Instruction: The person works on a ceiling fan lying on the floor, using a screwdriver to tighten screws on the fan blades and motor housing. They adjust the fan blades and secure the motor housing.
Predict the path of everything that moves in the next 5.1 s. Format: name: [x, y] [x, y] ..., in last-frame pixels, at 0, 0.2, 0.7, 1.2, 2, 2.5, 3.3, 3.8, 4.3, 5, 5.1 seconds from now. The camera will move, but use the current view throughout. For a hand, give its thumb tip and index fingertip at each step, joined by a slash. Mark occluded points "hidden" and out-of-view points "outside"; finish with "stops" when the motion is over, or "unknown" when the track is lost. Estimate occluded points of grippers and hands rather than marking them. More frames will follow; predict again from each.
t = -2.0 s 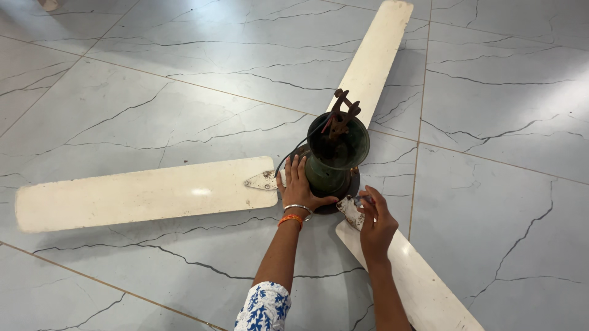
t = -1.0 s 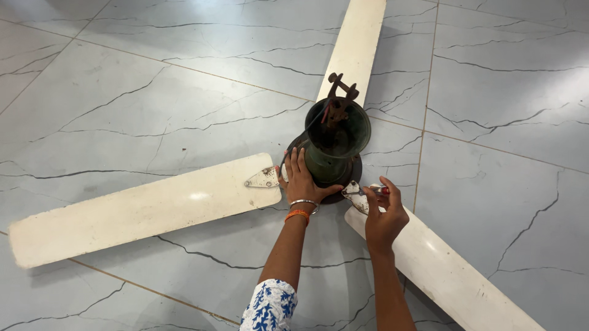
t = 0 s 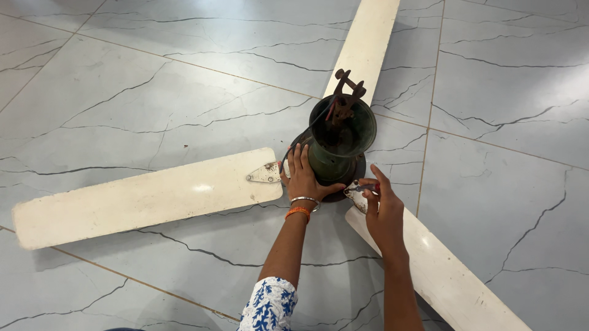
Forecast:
small screwdriver with red cap: [366, 188] [367, 187] [366, 188] [359, 186] [358, 188] [357, 187] [365, 193] [324, 185] [301, 179] [293, 175] [292, 175]
left hand: [345, 190]/[305, 146] [346, 190]/[305, 145] [344, 190]/[305, 144] [344, 189]/[304, 145] [344, 189]/[303, 146] [346, 189]/[303, 146] [286, 215]/[278, 162] stops
right hand: [366, 188]/[372, 166] [372, 188]/[376, 165] [370, 188]/[377, 165] [365, 186]/[364, 171] [361, 187]/[367, 165] [359, 186]/[362, 177] [365, 194]/[371, 182] [324, 187]/[326, 174] [308, 180]/[306, 173] [297, 175]/[297, 167] [295, 175]/[294, 166]

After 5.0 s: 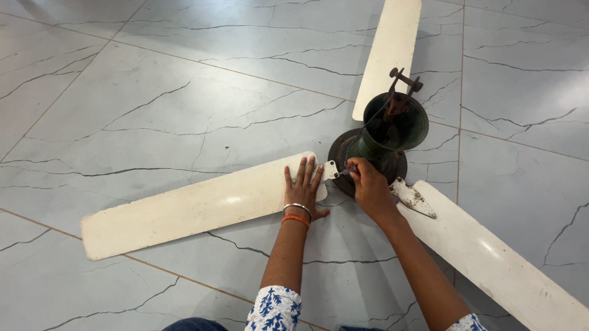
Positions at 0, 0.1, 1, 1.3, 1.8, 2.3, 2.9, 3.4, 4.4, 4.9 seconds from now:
small screwdriver with red cap: [347, 171] [346, 171] [344, 171] [347, 173] [347, 172] [385, 183] [425, 173] [420, 174] [421, 172] [425, 175]
left hand: [328, 216]/[321, 165] [327, 216]/[321, 165] [328, 215]/[321, 164] [328, 214]/[321, 164] [328, 214]/[321, 164] [328, 213]/[321, 164] [329, 214]/[321, 164] [329, 214]/[322, 164] [324, 200]/[322, 165] [325, 202]/[322, 164]
right hand: [351, 172]/[350, 164] [350, 171]/[349, 163] [344, 170]/[349, 164] [348, 173]/[351, 167] [346, 171]/[353, 168] [393, 167]/[392, 169] [437, 162]/[435, 162] [429, 164]/[431, 162] [414, 166]/[428, 168] [415, 165]/[436, 175]

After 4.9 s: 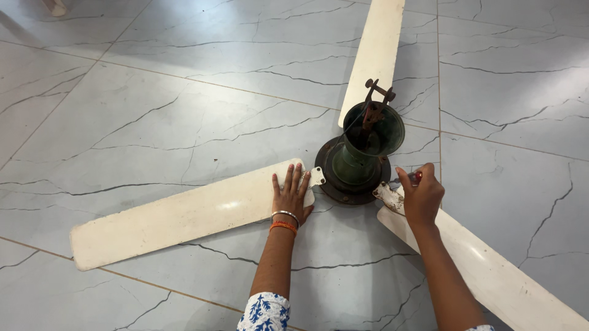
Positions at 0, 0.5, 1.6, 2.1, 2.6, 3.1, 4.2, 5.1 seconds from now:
small screwdriver with red cap: [405, 178] [394, 187] [387, 182] [387, 186] [388, 187] [389, 186] [390, 182] [406, 179]
right hand: [396, 169]/[416, 178] [390, 185]/[400, 179] [380, 177]/[392, 176] [378, 186]/[385, 182] [388, 189]/[387, 183] [390, 188]/[390, 182] [380, 179]/[395, 180] [405, 179]/[411, 172]

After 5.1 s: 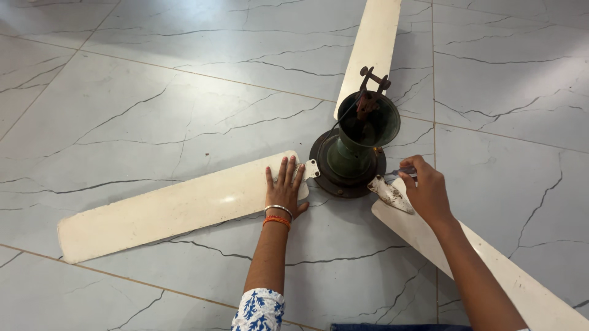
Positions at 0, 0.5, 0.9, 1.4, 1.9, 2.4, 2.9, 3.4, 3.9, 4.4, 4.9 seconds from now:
small screwdriver with red cap: [401, 172] [399, 171] [389, 173] [387, 173] [387, 172] [386, 172] [417, 206] [393, 205] [337, 178] [334, 179] [328, 175]
left hand: [309, 205]/[302, 163] [308, 205]/[302, 163] [308, 204]/[302, 163] [308, 204]/[302, 162] [309, 203]/[302, 161] [309, 203]/[303, 162] [308, 201]/[303, 166] [304, 217]/[306, 177] [302, 225]/[307, 181] stops
right hand: [400, 172]/[406, 164] [398, 171]/[404, 165] [390, 174]/[393, 169] [391, 170]/[392, 169] [388, 169]/[394, 173] [389, 166]/[401, 171] [420, 218]/[426, 216] [400, 210]/[400, 202] [348, 183]/[343, 175] [351, 183]/[343, 174] [343, 177]/[339, 173]

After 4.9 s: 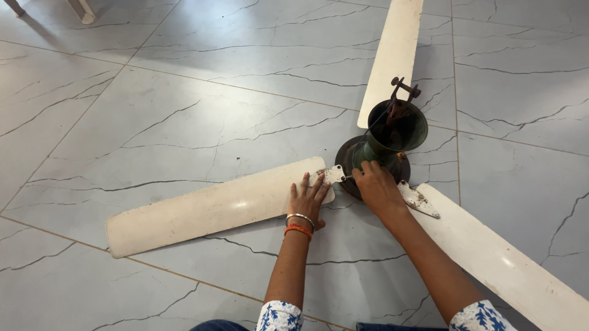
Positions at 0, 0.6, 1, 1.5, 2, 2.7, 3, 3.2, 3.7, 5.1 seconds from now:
small screwdriver with red cap: [350, 177] [347, 175] [347, 175] [362, 174] [445, 184] [422, 171] [420, 170] [418, 174] [413, 176] [404, 180]
right hand: [365, 179]/[361, 175] [358, 171]/[359, 169] [358, 169]/[360, 170] [368, 168]/[374, 171] [437, 183]/[443, 182] [421, 168]/[428, 157] [418, 169]/[425, 161] [414, 170]/[421, 168] [414, 170]/[422, 171] [403, 175]/[413, 172]

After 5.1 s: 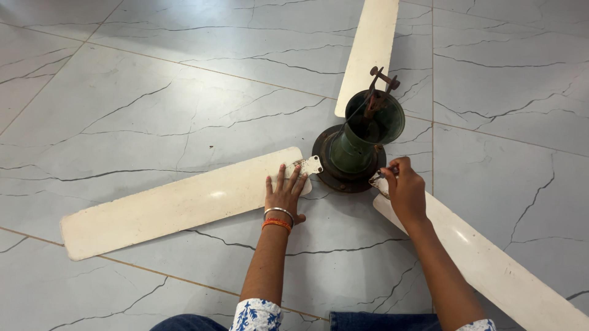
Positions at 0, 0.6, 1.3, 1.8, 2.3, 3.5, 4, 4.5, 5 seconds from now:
small screwdriver with red cap: [385, 174] [379, 174] [407, 186] [414, 190] [418, 184] [399, 127] [392, 180] [394, 202] [364, 215]
left hand: [303, 220]/[306, 173] [304, 221]/[306, 173] [305, 221]/[308, 172] [320, 203]/[307, 166] [370, 183]/[331, 142] [371, 181]/[332, 141] [372, 182]/[332, 144] [359, 184]/[332, 150] [355, 190]/[333, 153]
right hand: [384, 169]/[393, 165] [375, 166]/[380, 165] [411, 183]/[414, 182] [418, 186]/[419, 186] [421, 179]/[423, 178] [393, 124]/[398, 119] [390, 185]/[396, 184] [391, 206]/[397, 203] [370, 223]/[370, 217]

